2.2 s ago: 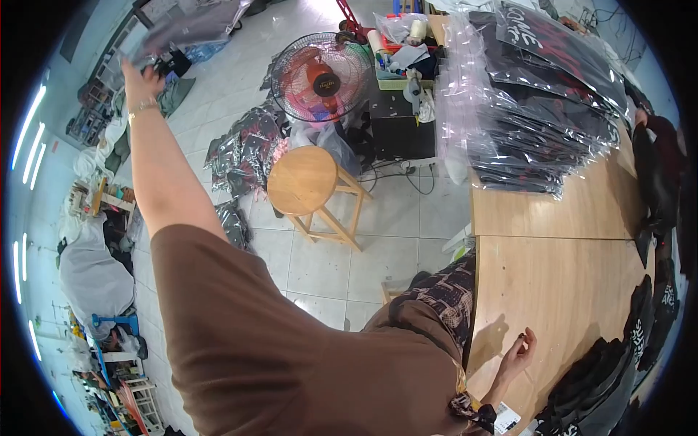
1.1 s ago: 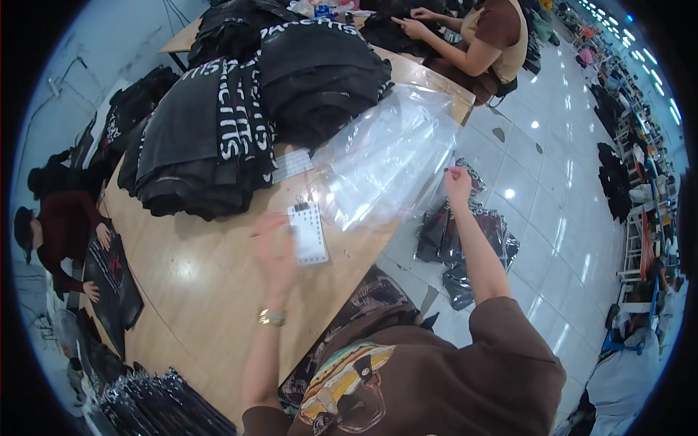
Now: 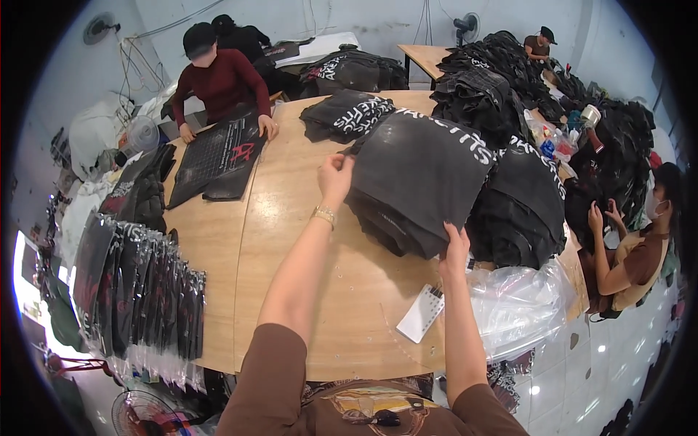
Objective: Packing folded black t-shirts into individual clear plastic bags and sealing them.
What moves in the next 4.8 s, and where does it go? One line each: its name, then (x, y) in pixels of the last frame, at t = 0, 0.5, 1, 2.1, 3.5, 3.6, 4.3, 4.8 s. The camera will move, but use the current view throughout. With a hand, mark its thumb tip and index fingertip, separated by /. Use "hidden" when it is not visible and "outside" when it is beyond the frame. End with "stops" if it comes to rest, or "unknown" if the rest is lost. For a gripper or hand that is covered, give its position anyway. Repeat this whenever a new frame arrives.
folded black t-shirt with white lettering: (420, 172) (413, 190) (320, 288) (320, 262) (320, 287) (316, 305) stops
clear plastic bag: (518, 308) (518, 308) (518, 308) (518, 308) (518, 308) (518, 308) (499, 303) (514, 303)
left hand: (352, 159)/(341, 161) (346, 194)/(335, 200) (287, 333)/(271, 329) (309, 294)/(305, 290) (299, 310)/(298, 299) (313, 298)/(311, 272) (342, 298)/(340, 281) (314, 294)/(302, 268)
right hand: (447, 222)/(448, 216) (437, 243)/(439, 237) (366, 308)/(374, 294) (326, 294)/(330, 277) (353, 362)/(349, 347) (374, 358)/(374, 348) (540, 334)/(542, 337) (578, 284)/(579, 282)

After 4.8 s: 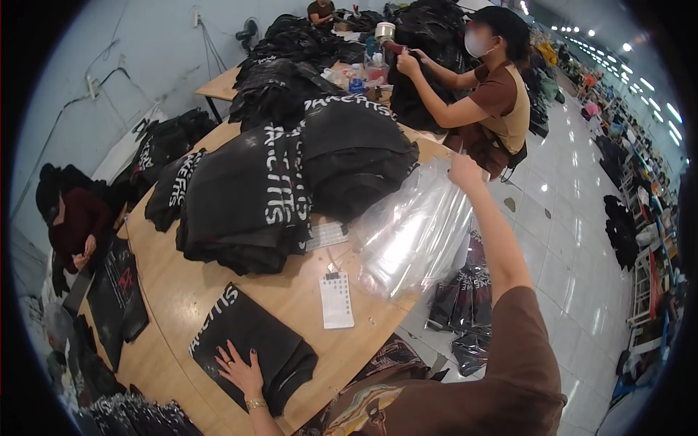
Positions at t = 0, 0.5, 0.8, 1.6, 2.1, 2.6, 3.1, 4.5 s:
clear plastic bag: (417, 227) (424, 214) (349, 190) (224, 320) (243, 350) (241, 342) (239, 345) (192, 298)
left hand: (252, 354)/(226, 342) (258, 366)/(232, 358) (266, 369)/(243, 364) (217, 378)/(190, 373) (275, 401)/(267, 400) (280, 368)/(262, 363) (254, 372)/(255, 373) (205, 343)/(201, 342)
right hand: (456, 168)/(457, 165) (438, 98)/(435, 103) (273, 182)/(275, 187) (244, 272)/(243, 275) (287, 338)/(287, 335) (270, 323)/(286, 322) (282, 322)/(268, 305) (235, 285)/(237, 281)

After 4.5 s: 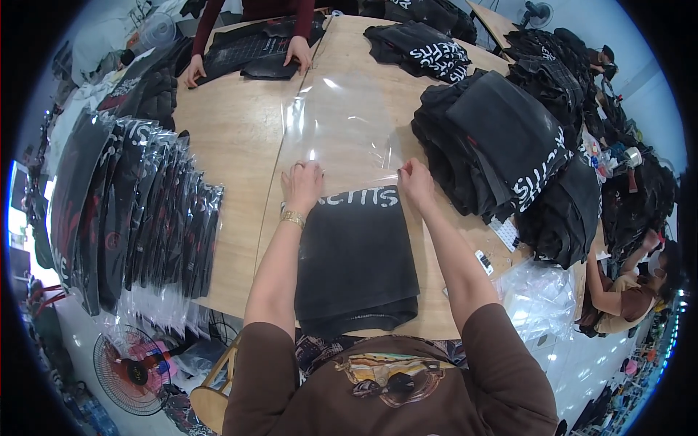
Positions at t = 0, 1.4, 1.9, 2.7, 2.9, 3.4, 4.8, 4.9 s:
clear plastic bag: (342, 131) (352, 129) (349, 132) (352, 153) (352, 151) stops
left hand: (318, 177)/(316, 171) (325, 171)/(320, 169) (322, 181)/(314, 177) (306, 181)/(302, 170) (303, 187)/(293, 172) (300, 181)/(294, 171) (291, 206)/(283, 208) (288, 210)/(281, 212)
right hand: (402, 171)/(407, 170) (397, 181)/(398, 192) (404, 201)/(403, 201) (416, 225)/(417, 224) (337, 200)/(338, 198) (303, 209)/(304, 197) (410, 208)/(409, 206) (409, 210)/(407, 212)

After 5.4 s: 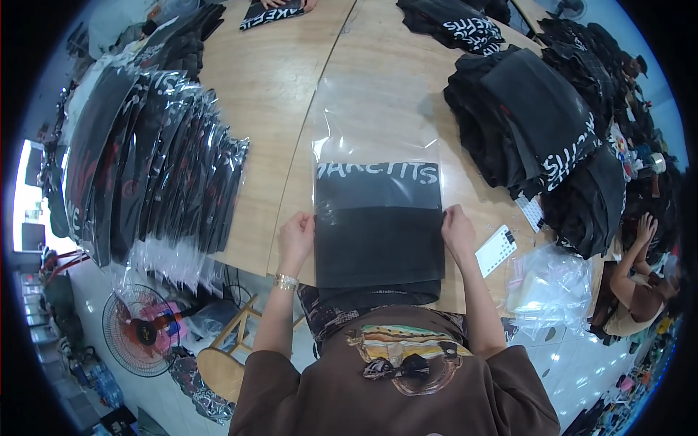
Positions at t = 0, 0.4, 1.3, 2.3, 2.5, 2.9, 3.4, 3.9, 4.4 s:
folded black t-shirt with white lettering: (377, 231) (382, 251) (376, 163) (375, 172) stops
clear plastic bag: (377, 147) (382, 208) (374, 168) (378, 183) stops
thin adhesive backing strip: hidden hidden hidden (386, 258) (386, 258) (387, 260) (458, 228) hidden hidden
left hand: (309, 218)/(311, 221) (314, 294)/(315, 293) (310, 235)/(314, 237) (323, 258)/(325, 267) (323, 256)/(326, 266) (323, 257)/(328, 265) (319, 259)/(324, 268) (306, 251)/(307, 246) (312, 255)/(314, 254)
right hand: (448, 213)/(450, 213) (448, 281)/(451, 282) (446, 214)/(444, 218) (332, 263)/(332, 258) (333, 264)/(333, 258) (335, 269)/(337, 262) (494, 232)/(486, 226) (581, 252)/(589, 247) (457, 244)/(452, 238)

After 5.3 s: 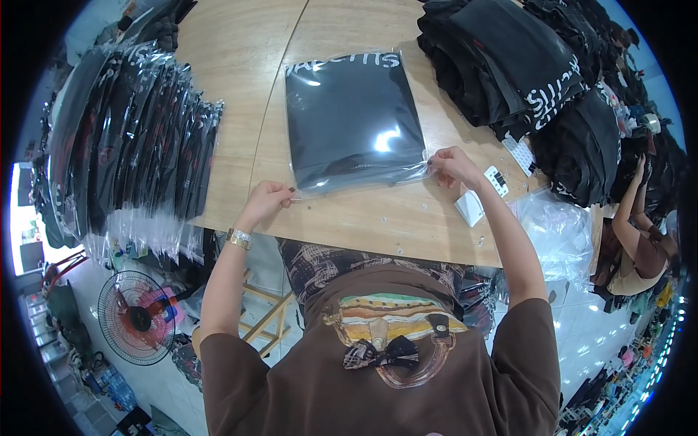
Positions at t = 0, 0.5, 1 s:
folded black t-shirt with white lettering: (354, 121) (354, 120) (381, 82)
clear plastic bag: (356, 124) (355, 123) (380, 83)
left hand: (290, 192)/(290, 200) (290, 190)/(284, 191) (276, 184)/(272, 180)
right hand: (431, 163)/(431, 170) (434, 145)/(443, 152) (389, 19)/(394, 10)

